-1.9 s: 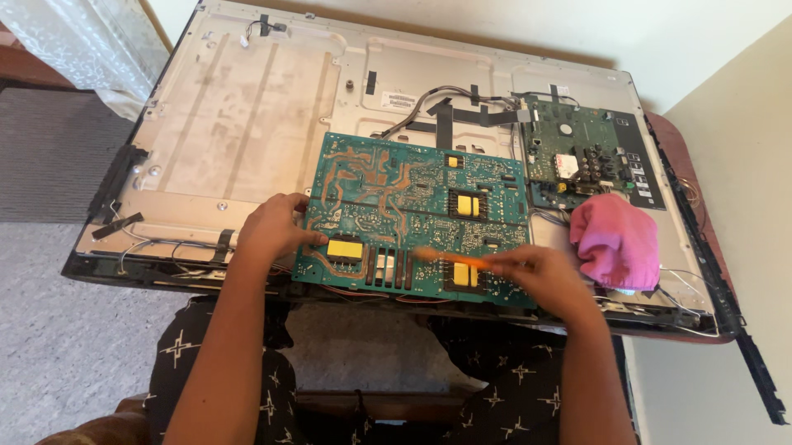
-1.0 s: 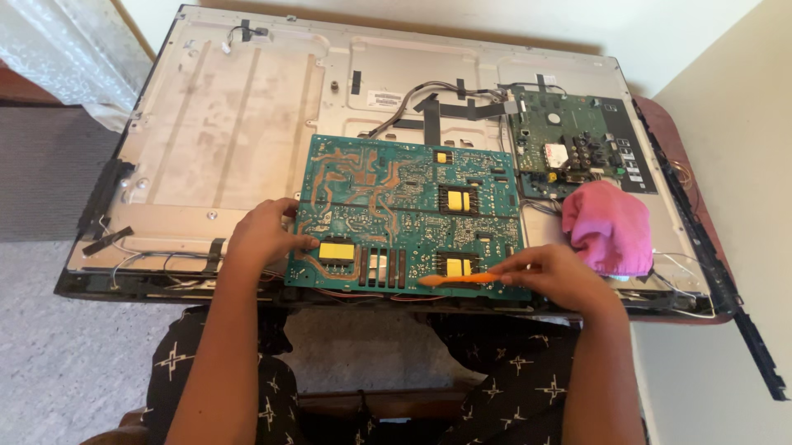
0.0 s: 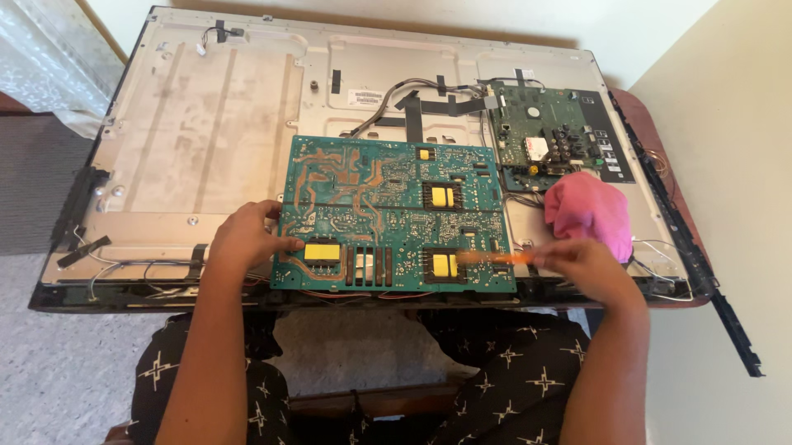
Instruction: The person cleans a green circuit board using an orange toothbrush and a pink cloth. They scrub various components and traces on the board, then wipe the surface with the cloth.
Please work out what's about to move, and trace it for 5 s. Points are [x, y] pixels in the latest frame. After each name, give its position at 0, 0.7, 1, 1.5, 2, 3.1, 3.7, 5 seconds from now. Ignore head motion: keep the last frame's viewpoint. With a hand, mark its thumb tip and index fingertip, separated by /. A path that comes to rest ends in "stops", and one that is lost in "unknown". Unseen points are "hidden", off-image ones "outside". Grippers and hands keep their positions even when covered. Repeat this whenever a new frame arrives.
orange toothbrush: [514, 258] [428, 257] [390, 250] [369, 252] [367, 252] [339, 269] [372, 252] [516, 213]
left hand: [300, 252]/[282, 216] [300, 251]/[282, 215] [299, 249]/[282, 215] [298, 252]/[283, 215] [289, 230]/[282, 212] [295, 228]/[278, 215] [296, 230]/[278, 214] [298, 237]/[274, 206]
right hand: [537, 264]/[530, 256] [450, 260]/[445, 248] [409, 257]/[403, 244] [400, 261]/[383, 250] [399, 267]/[380, 255] [393, 279]/[371, 266] [405, 267]/[388, 252] [532, 218]/[528, 202]

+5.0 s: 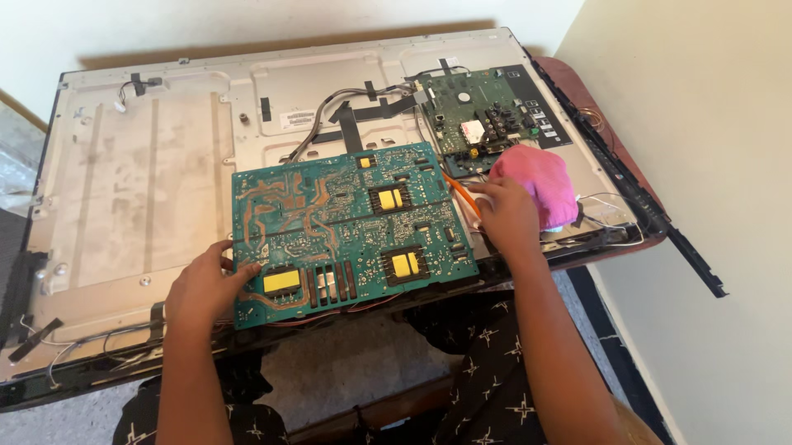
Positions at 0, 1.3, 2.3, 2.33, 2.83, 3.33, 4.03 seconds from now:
green circuit board with yellow transformers: [346, 230] [347, 231] [291, 227] [290, 226] [370, 226] [360, 241] [232, 316]
orange toothbrush: [467, 198] [488, 207] stops
pink cloth: [536, 185] [518, 191] [555, 203] stops
left hand: [257, 270]/[227, 245] [255, 249]/[228, 249] [158, 232]/[141, 231] [157, 230]/[144, 229] [266, 250]/[256, 223] [266, 268]/[245, 243] [154, 351]/[119, 359]
right hand: [481, 200]/[474, 186] [506, 224]/[517, 183] [409, 246]/[409, 212] [412, 248]/[411, 213] [471, 234]/[473, 207] [463, 239]/[463, 212] [545, 63]/[543, 44]

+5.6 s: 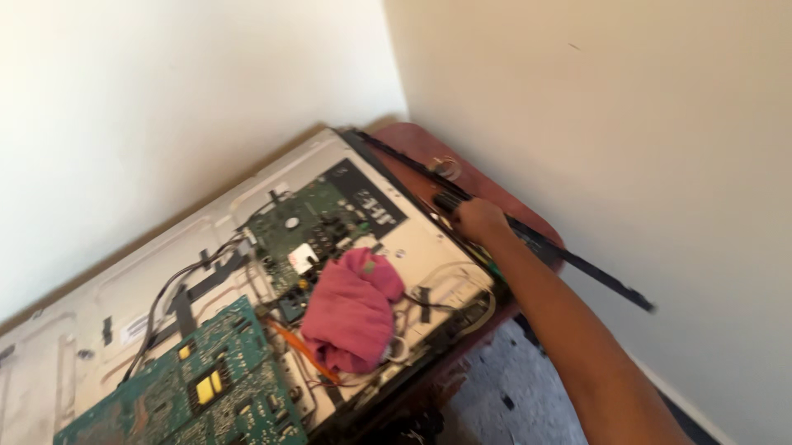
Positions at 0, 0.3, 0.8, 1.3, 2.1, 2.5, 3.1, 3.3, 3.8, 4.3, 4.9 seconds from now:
green circuit board with yellow transformers: [186, 405] [199, 371] [254, 316] [293, 297] [253, 308] [249, 309] [267, 293] [268, 294] stops
small dark red hand tool: hidden hidden hidden [629, 258] [232, 311] [239, 327] [251, 310] [254, 324] [255, 318] [255, 310] [259, 308]
left hand: [100, 411]/[72, 414] [98, 405]/[72, 401] [129, 327]/[111, 311] [178, 289]/[161, 271] [182, 337]/[148, 297] [177, 358]/[149, 293] [190, 345]/[166, 291] [192, 342]/[169, 289] [193, 342]/[172, 287] stops
right hand: [456, 226]/[453, 223] [499, 214]/[503, 214] [577, 245]/[584, 253] [626, 279]/[628, 272] [254, 330]/[236, 311] [252, 338]/[247, 324] [266, 327]/[257, 309] [270, 342]/[259, 320] [274, 336]/[261, 317] [270, 332]/[260, 312] [276, 328]/[263, 310]

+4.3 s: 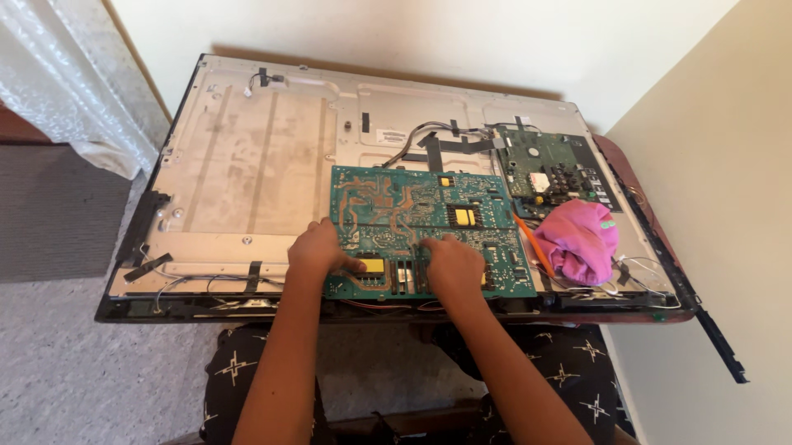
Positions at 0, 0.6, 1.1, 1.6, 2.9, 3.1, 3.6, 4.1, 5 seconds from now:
small dark red hand tool: [421, 242] [421, 241] [422, 249] [421, 256] [411, 250] [407, 234] [409, 238] [410, 236] [409, 252]
right hand: [438, 259]/[423, 245] [441, 256]/[422, 243] [438, 265]/[423, 248] [440, 266]/[424, 252] [435, 263]/[416, 249] [431, 248]/[410, 235] [428, 248]/[412, 240] [427, 253]/[411, 239] [425, 262]/[411, 249]

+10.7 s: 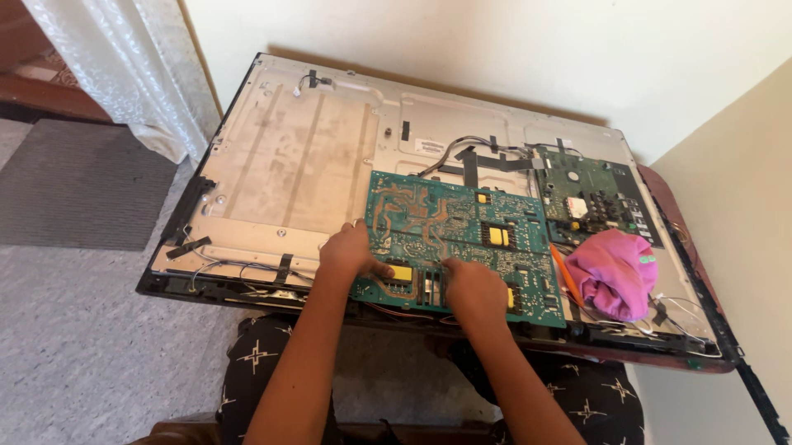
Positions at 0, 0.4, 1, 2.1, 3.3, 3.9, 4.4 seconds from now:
orange toothbrush: [567, 274] [567, 274] [567, 274] [567, 274] [562, 267] [437, 289] [452, 293]
right hand: [453, 269]/[446, 260] [454, 270]/[447, 262] [451, 261]/[443, 256] [461, 264]/[448, 252] [559, 275]/[572, 270] [479, 301]/[471, 287] [487, 303]/[477, 292]

